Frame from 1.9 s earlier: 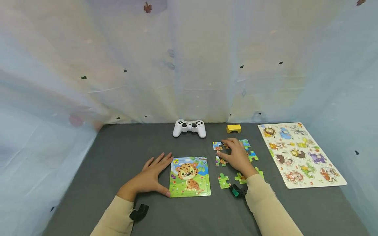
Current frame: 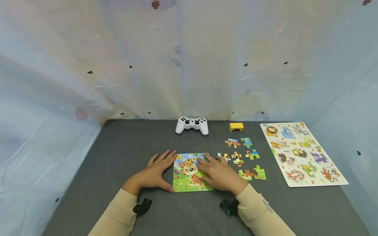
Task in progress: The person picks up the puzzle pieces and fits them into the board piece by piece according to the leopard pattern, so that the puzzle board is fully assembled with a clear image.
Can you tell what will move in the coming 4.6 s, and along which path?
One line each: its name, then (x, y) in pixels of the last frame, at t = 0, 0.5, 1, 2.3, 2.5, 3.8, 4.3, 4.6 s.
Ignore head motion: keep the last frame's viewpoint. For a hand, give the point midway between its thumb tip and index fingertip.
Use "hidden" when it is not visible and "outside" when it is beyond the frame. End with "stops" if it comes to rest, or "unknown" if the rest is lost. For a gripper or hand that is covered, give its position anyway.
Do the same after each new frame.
jigsaw piece with sun and blue sky: (193, 160) (183, 159) stops
jigsaw piece with leopard forehead: (233, 142) (233, 142) (233, 142) (233, 142) (233, 142) (231, 141) (222, 142) (211, 148)
right hand: (195, 172) (179, 172) (174, 172) (238, 129) (245, 129) (234, 139) (225, 141) (213, 146)

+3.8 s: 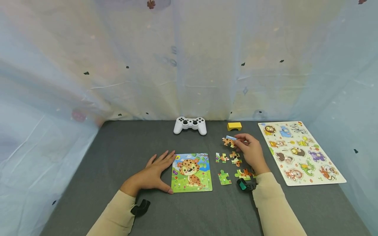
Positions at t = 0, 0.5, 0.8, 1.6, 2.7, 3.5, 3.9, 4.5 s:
jigsaw piece with leopard forehead: (229, 141) (221, 142) (209, 148) (189, 161) stops
right hand: (232, 139) (223, 140) (211, 146) (191, 157) (183, 171) (231, 127) (253, 123) (246, 133)

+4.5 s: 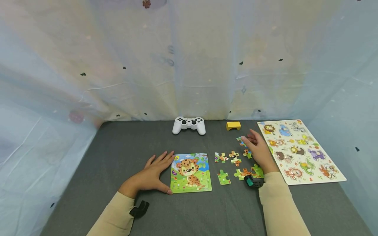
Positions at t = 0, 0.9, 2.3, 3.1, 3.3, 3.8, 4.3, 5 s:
jigsaw piece with sky and treetop: (242, 141) (243, 141) (209, 154) (201, 158) stops
right hand: (246, 133) (242, 139) (209, 150) (200, 156) (198, 162) (194, 171) (185, 172) (191, 163)

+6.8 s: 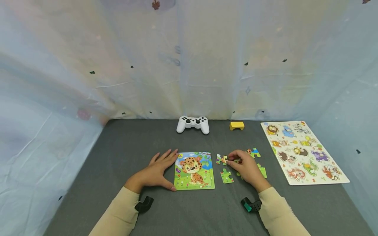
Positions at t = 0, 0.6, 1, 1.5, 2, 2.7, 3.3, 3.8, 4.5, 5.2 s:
jigsaw piece with grass and leopard cheek: (222, 159) (221, 158) (201, 169) (187, 169) (183, 170) stops
right hand: (225, 160) (222, 159) (202, 168) (186, 168) (182, 177) (180, 181) (180, 178) (192, 169) (239, 149) (248, 147)

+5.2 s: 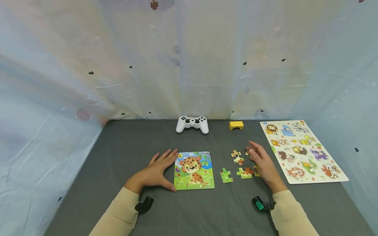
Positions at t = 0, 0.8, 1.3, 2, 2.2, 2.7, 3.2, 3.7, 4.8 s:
jigsaw piece with leopard face: (237, 157) (239, 157) (229, 159) (203, 170) (196, 168) stops
right hand: (248, 147) (240, 156) (230, 158) (202, 171) (196, 169) (195, 169) (186, 180) (187, 181) (218, 154)

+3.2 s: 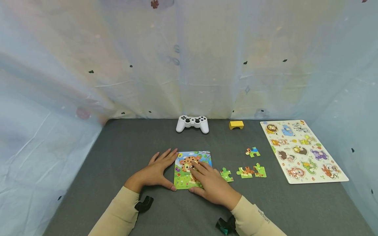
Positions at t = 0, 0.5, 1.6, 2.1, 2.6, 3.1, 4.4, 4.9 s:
jigsaw piece with blue pond: (253, 152) (253, 152) (253, 152) (253, 152) (253, 152) (253, 152) (237, 155) (216, 163)
right hand: (186, 180) (187, 180) (218, 154) (255, 139) (266, 138) (250, 148) (239, 152) (219, 160)

